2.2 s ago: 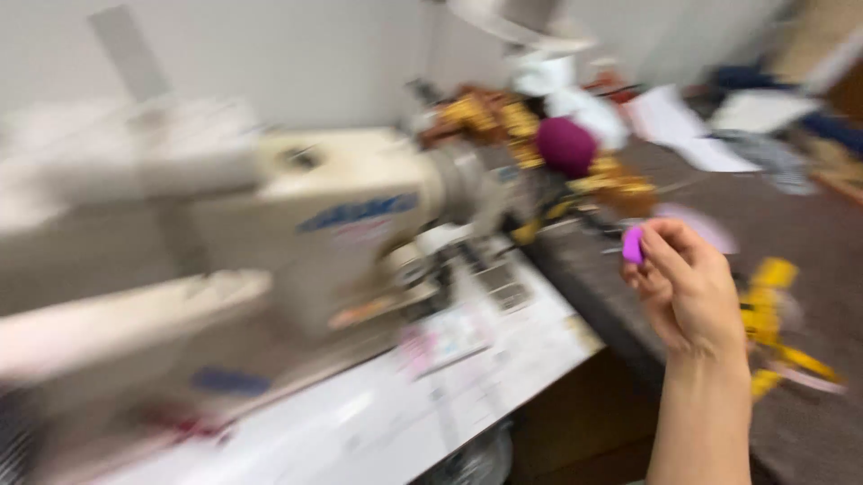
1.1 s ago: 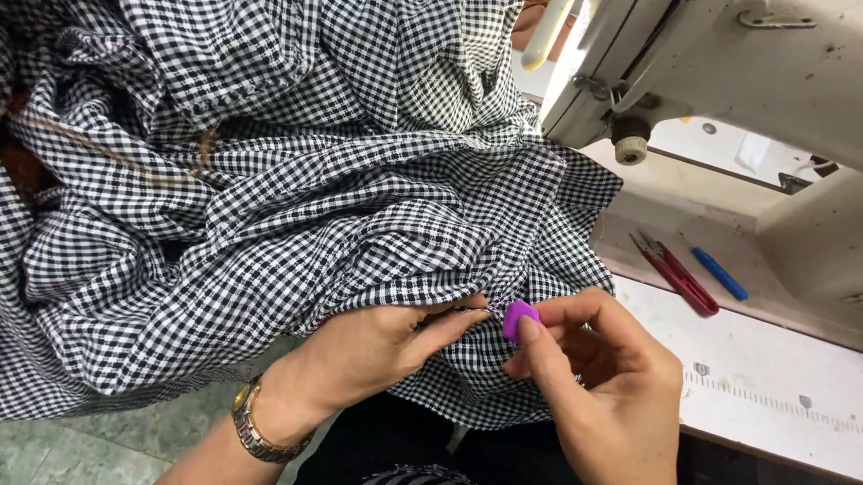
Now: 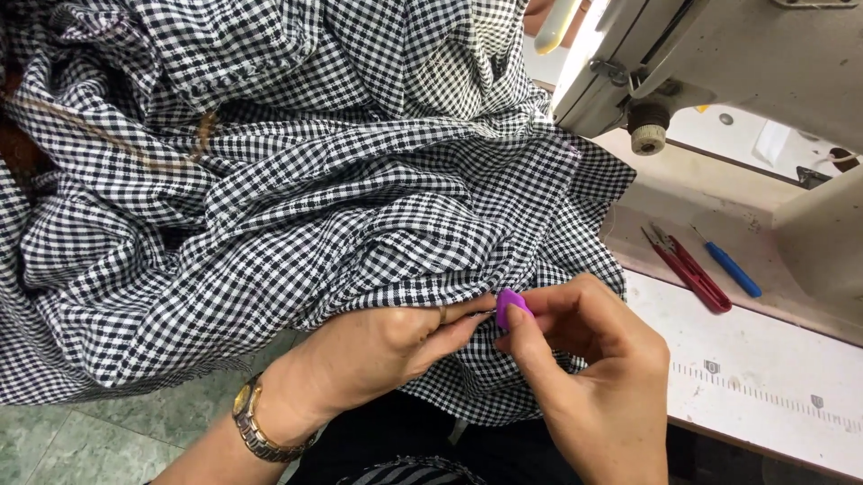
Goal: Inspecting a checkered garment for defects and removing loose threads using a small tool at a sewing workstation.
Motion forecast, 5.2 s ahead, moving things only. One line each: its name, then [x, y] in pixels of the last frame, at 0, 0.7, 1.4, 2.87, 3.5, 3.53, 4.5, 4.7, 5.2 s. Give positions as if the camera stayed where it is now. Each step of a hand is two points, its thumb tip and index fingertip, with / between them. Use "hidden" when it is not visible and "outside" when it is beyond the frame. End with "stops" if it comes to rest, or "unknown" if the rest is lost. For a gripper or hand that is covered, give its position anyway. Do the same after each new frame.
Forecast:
purple tailor's chalk: [511, 307] [511, 309] [539, 282] [844, 367] outside outside hidden hidden hidden
black-and-white checkered garment: [297, 202] [295, 200] [296, 203] [431, 195] hidden hidden [331, 175] [315, 173] [309, 172]
left hand: [477, 327]/[500, 287] [482, 307]/[485, 269] [484, 311]/[484, 272] [407, 329]/[427, 303] unknown
right hand: [509, 306]/[509, 316] [509, 311]/[515, 314] [538, 289]/[550, 293] outside/[849, 365] outside outside [641, 332]/[634, 320] [525, 309]/[521, 278] [515, 308]/[523, 248]

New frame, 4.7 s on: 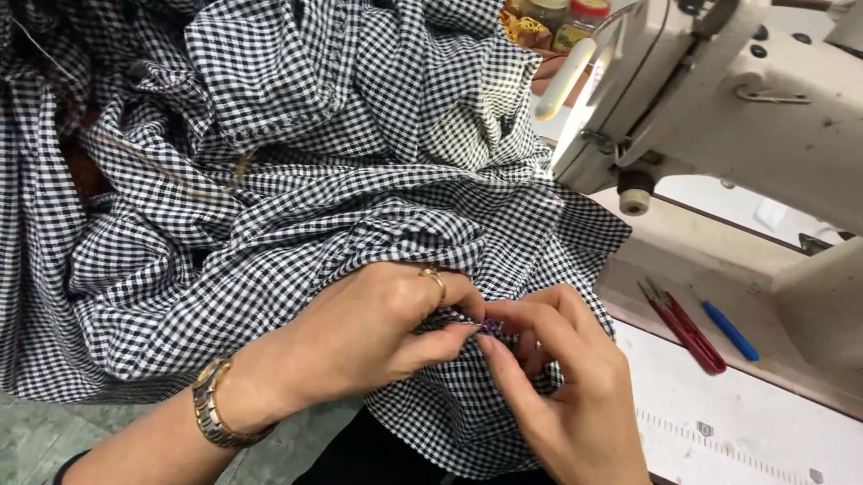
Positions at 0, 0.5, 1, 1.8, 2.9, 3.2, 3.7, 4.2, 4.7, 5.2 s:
black-and-white checkered garment: [303, 202] [301, 200] [298, 181] [287, 172] [256, 177] [256, 177] [267, 178] stops
left hand: [474, 336]/[475, 318] [478, 308]/[478, 300] [482, 259]/[479, 263] [473, 247]/[472, 249] [407, 271]/[354, 249] [416, 273]/[360, 257] [414, 278]/[370, 272] [421, 267]/[380, 252] [425, 263]/[400, 266] [426, 261]/[396, 264]
right hand: [487, 342]/[484, 312] [480, 341]/[493, 285] [524, 327]/[543, 277] [641, 354]/[626, 337] [458, 277]/[452, 275] [458, 289]/[441, 262] [464, 277]/[476, 280] [451, 292]/[455, 273] [451, 285]/[457, 261] [442, 281]/[454, 264]

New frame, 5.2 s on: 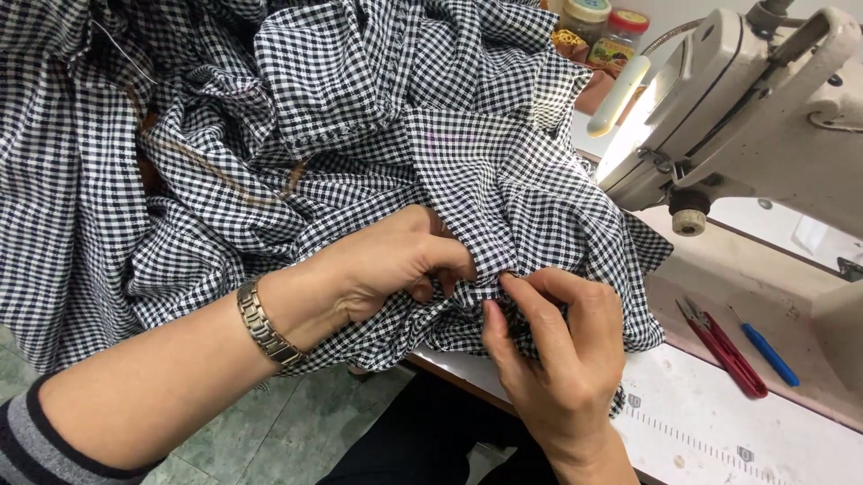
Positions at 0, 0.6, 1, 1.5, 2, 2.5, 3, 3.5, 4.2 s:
left hand: [475, 272]/[448, 275] [475, 270]/[466, 271] [478, 272]/[467, 273] [479, 272]/[463, 273] [477, 271]/[467, 272] [479, 274]/[467, 273] [482, 277]/[473, 282] [478, 278]/[469, 286] [477, 276]/[454, 283]

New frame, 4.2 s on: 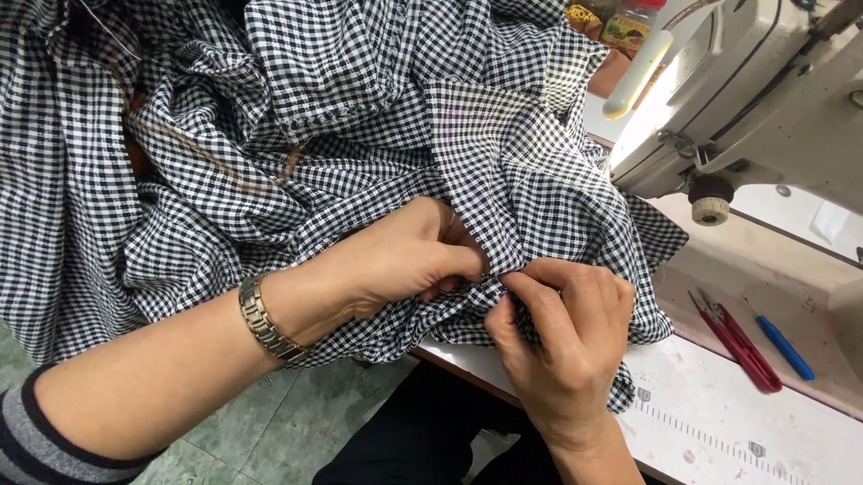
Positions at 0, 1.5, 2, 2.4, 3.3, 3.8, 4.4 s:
black-and-white checkered garment: [326, 172] [401, 142] [356, 90] [360, 123] [386, 122] [389, 141] [387, 145]
left hand: [483, 271]/[459, 279] outside [476, 157]/[503, 149] [554, 192]/[629, 214] [554, 225]/[581, 232] [544, 285]/[567, 284] [574, 305]/[569, 282]
right hand: [507, 280]/[510, 281] [630, 329]/[641, 322] [585, 302]/[587, 298] [580, 322]/[589, 314] [624, 284]/[620, 277] [614, 288]/[616, 283] [611, 297]/[617, 287]

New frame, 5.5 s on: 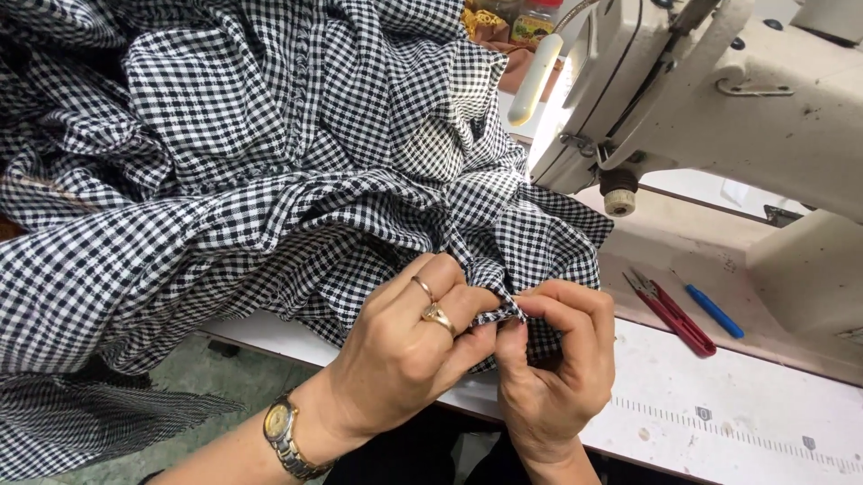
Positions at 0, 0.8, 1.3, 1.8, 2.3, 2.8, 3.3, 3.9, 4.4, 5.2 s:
black-and-white checkered garment: [297, 195] [292, 202] [287, 205] [281, 208] [284, 207] [289, 208] [291, 208] [290, 207] [288, 204] [240, 218]
left hand: [500, 313]/[491, 306] [460, 328]/[446, 312] [452, 302]/[457, 288] [463, 303]/[453, 286] [463, 330]/[443, 294] [470, 335]/[464, 301] [474, 336]/[464, 301] [474, 319]/[459, 296] [464, 317]/[458, 298] [417, 361]/[438, 314]
right hand: [519, 309]/[523, 307] [478, 332]/[487, 315] [488, 296]/[491, 301] [487, 299]/[489, 300] [469, 333]/[479, 317] [465, 337]/[474, 319] [466, 336]/[473, 320] [469, 328]/[489, 316] [508, 322]/[513, 306] [491, 208]/[467, 172]

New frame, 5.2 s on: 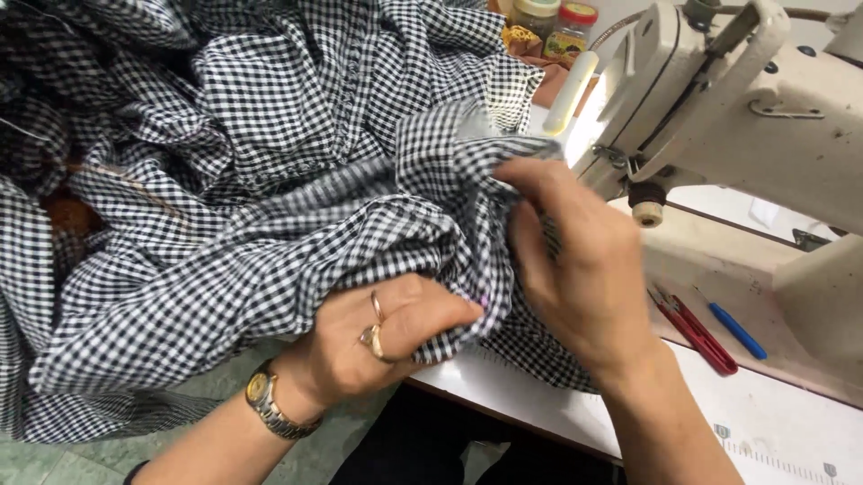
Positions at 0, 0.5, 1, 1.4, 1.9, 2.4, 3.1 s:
black-and-white checkered garment: [303, 202] [287, 190] [281, 189] [286, 194] [289, 198] stops
left hand: [455, 343]/[476, 302] [425, 287]/[429, 250] [447, 278]/[444, 242] [451, 295]/[458, 271] [462, 300]/[456, 262] [458, 302]/[447, 256] [466, 277]/[447, 263]
right hand: [528, 209]/[509, 173] [508, 266]/[547, 222] [563, 273]/[577, 223] [485, 308]/[479, 279] [458, 316]/[470, 263] [465, 283]/[483, 266] [478, 276]/[474, 259]

